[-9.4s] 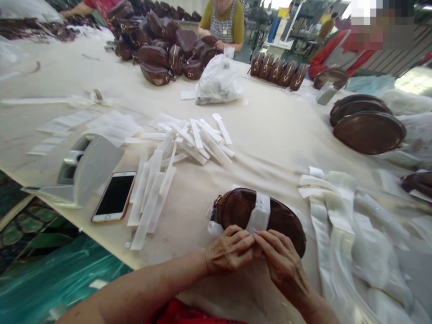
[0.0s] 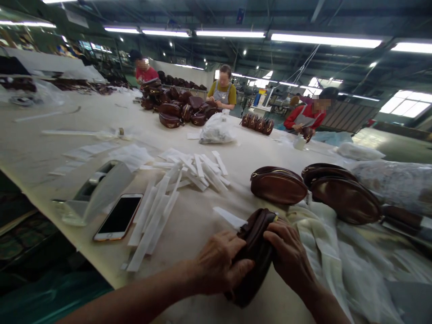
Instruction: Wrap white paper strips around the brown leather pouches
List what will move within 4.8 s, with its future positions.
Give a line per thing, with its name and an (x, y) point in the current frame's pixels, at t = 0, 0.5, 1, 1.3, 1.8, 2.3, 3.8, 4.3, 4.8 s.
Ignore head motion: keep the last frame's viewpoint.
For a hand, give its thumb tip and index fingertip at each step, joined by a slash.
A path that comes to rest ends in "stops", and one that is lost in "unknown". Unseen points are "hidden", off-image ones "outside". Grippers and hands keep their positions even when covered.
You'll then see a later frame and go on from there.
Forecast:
brown leather pouch: (253, 255) (272, 278) (264, 268) (268, 274) (271, 273) (270, 268) (278, 275) (226, 248) (241, 254)
left hand: (250, 261)/(246, 256) (259, 263)/(259, 244) (260, 260)/(266, 255) (265, 264)/(250, 254) (267, 261)/(261, 235) (267, 255)/(259, 244) (280, 264)/(277, 257) (276, 267)/(266, 258) unknown
right hand: (271, 240)/(263, 238) (279, 247)/(259, 233) (274, 280)/(271, 265) (283, 283)/(282, 266) (288, 275)/(293, 259) (291, 265)/(286, 258) (362, 275)/(370, 300) (254, 210)/(253, 209) (226, 188)/(225, 186)

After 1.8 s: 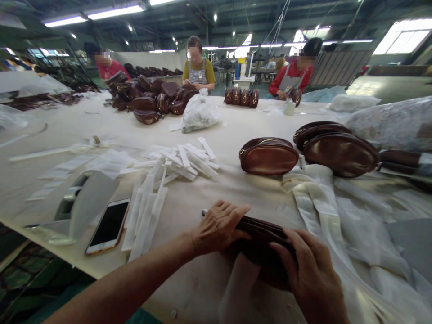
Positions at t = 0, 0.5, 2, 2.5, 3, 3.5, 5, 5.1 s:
brown leather pouch: (260, 248) (258, 243) (268, 249) (219, 232) (231, 236) (249, 241) (258, 248) (259, 242)
narrow white paper strip: hidden hidden hidden hidden (201, 164) (262, 199) (270, 239) (271, 241)
left hand: (253, 238)/(247, 213) (253, 232)/(246, 221) (268, 237)/(266, 230) (269, 239)/(258, 233) unknown
right hand: (278, 246)/(283, 229) (279, 236)/(275, 229) (359, 226)/(369, 247) (243, 188)/(243, 187) (213, 173)/(213, 171) (296, 224)/(297, 217) (318, 194)/(327, 196) (317, 194)/(325, 198)

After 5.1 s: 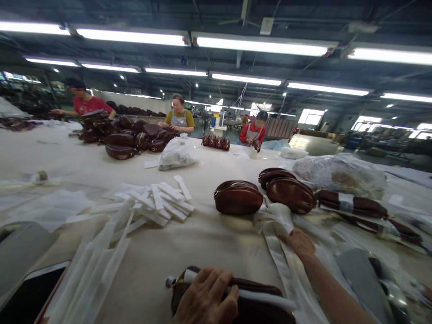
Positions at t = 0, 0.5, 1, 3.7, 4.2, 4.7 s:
brown leather pouch: (233, 300) (230, 303) (225, 312) (226, 291) (214, 318) (219, 318)
narrow white paper strip: (243, 295) (241, 290) (192, 274) hidden hidden hidden
wide white paper strip: (289, 248) (296, 254) outside (192, 306) outside (212, 323)
left hand: (234, 298)/(237, 291) (234, 299)/(237, 289) (233, 303)/(235, 295) (211, 252)/(217, 244) (217, 271)/(218, 267) (226, 263)/(221, 267)
right hand: (282, 233)/(289, 236) (289, 229)/(290, 231) (270, 296)/(250, 292) unknown

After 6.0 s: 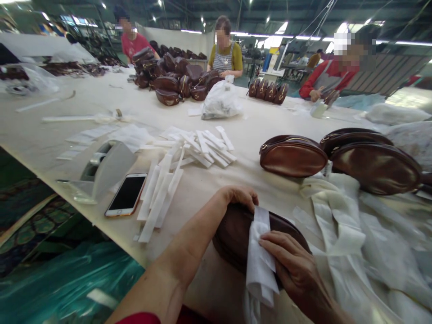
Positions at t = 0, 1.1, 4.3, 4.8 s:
left hand: (253, 214)/(257, 211) (244, 269)/(258, 264) unknown
right hand: (271, 253)/(257, 245) (273, 270)/(255, 251) outside outside

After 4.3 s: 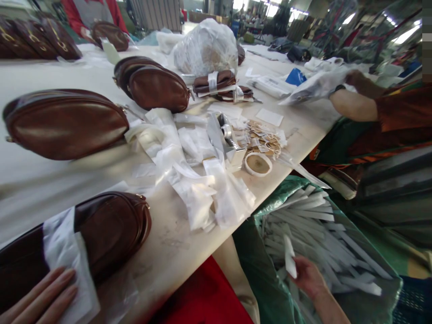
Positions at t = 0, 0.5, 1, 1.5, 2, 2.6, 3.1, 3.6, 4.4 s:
brown leather pouch: hidden (54, 262) (48, 263) (49, 263) (44, 263) (53, 258) (51, 261) stops
wide white paper strip: hidden (54, 277) (46, 283) (52, 281) (38, 272) (51, 258) (46, 266) (44, 267) (65, 264)
long white paper strip: (290, 257) (139, 278) (121, 258) (116, 261) (82, 282) stops
right hand: (290, 250)/(283, 258) (119, 303)/(140, 296) outside (91, 295)/(102, 305) (69, 305)/(53, 294) (91, 287)/(62, 289) (137, 282)/(120, 282) (129, 286)/(117, 287) (118, 296)/(103, 310)

